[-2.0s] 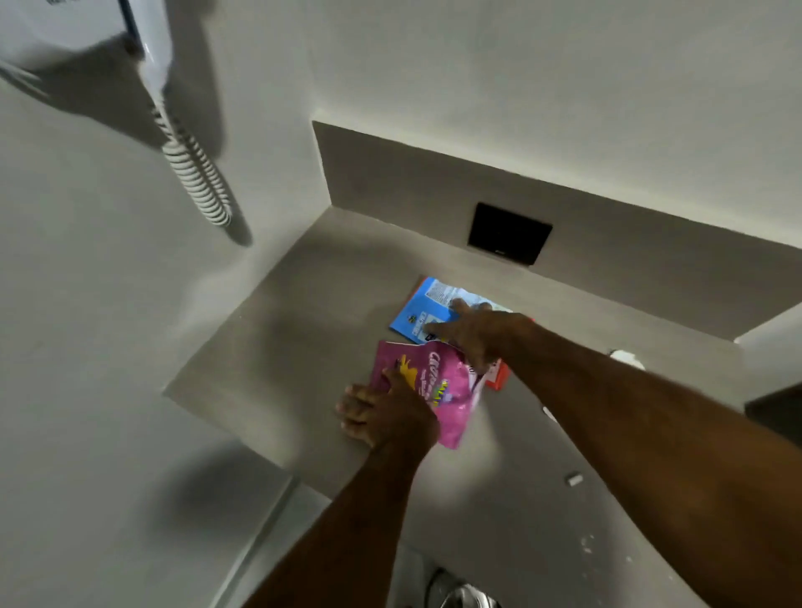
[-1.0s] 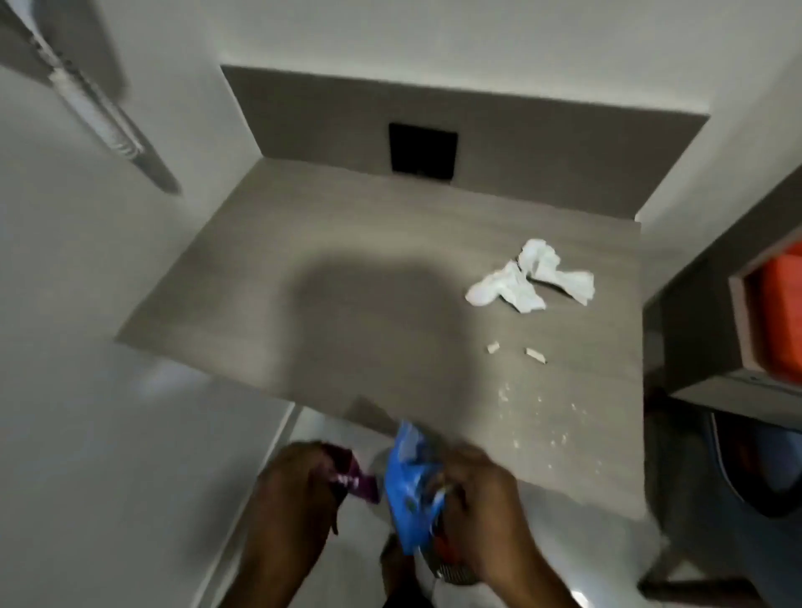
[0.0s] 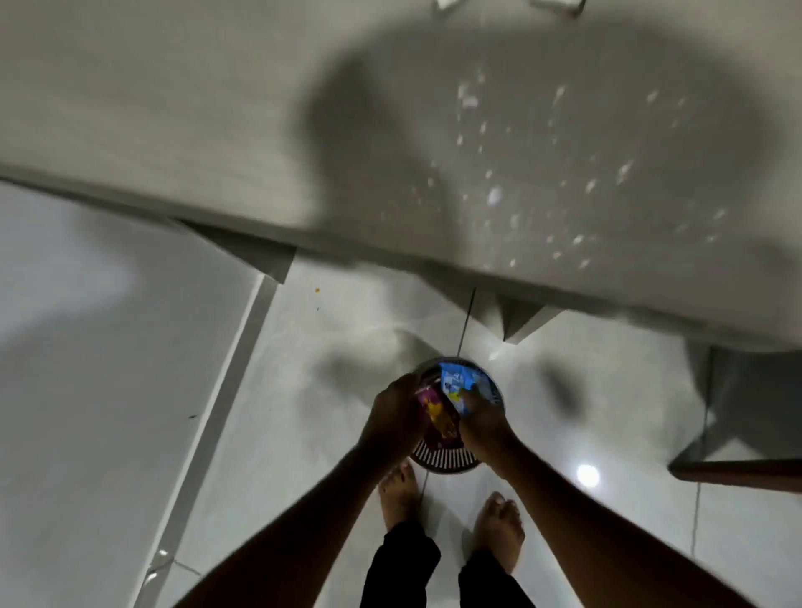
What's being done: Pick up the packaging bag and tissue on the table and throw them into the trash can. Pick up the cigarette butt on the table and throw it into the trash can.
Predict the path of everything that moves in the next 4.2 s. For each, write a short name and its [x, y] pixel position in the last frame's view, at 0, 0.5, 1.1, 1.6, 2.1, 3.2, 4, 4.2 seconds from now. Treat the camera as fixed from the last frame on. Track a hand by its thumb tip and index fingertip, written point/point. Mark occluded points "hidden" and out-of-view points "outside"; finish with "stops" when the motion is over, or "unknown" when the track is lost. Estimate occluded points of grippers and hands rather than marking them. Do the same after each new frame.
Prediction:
crumpled white tissue: outside outside outside outside [421, 443] [407, 380] stops
twisted white tissue: outside outside outside outside [464, 423] [453, 421] stops
short cigarette butt: [447, 4] [447, 4] [447, 4] [447, 4] [447, 4] [452, 8] [422, 401] hidden
long cigarette butt: [558, 4] [558, 4] [558, 4] [558, 4] [558, 4] [554, 8] [478, 421] hidden
left hand: [421, 395]/[429, 377] [82, 154]/[154, 154] outside outside [418, 450]/[423, 442] outside [397, 436]/[409, 424] [423, 408]/[423, 419]
right hand: [453, 403]/[453, 388] [369, 157]/[364, 146] outside outside [465, 452]/[461, 427] outside [481, 416]/[477, 409] [474, 394]/[467, 404]

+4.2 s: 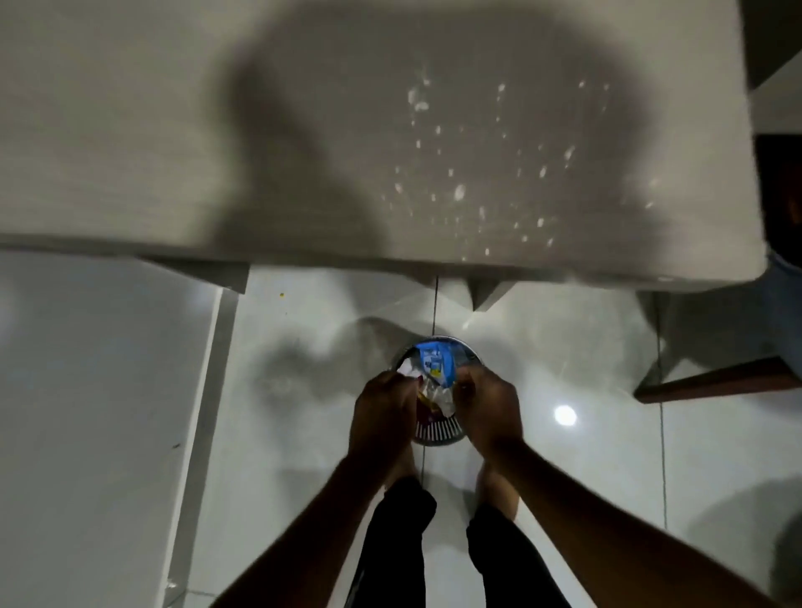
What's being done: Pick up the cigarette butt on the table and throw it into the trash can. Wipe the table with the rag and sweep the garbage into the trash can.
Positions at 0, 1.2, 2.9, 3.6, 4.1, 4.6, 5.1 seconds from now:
coral red rag: outside outside [477, 401] [641, 2] [415, 37] [366, 378] [443, 364]
round metal mesh trash can: [436, 390] [436, 390] [426, 377] [446, 386] [418, 398] [380, 419] [426, 397]
left hand: [414, 390]/[415, 401] outside [421, 410]/[424, 424] [396, 448]/[401, 457] [363, 460]/[377, 462] [359, 471]/[362, 510] [412, 447]/[420, 451]

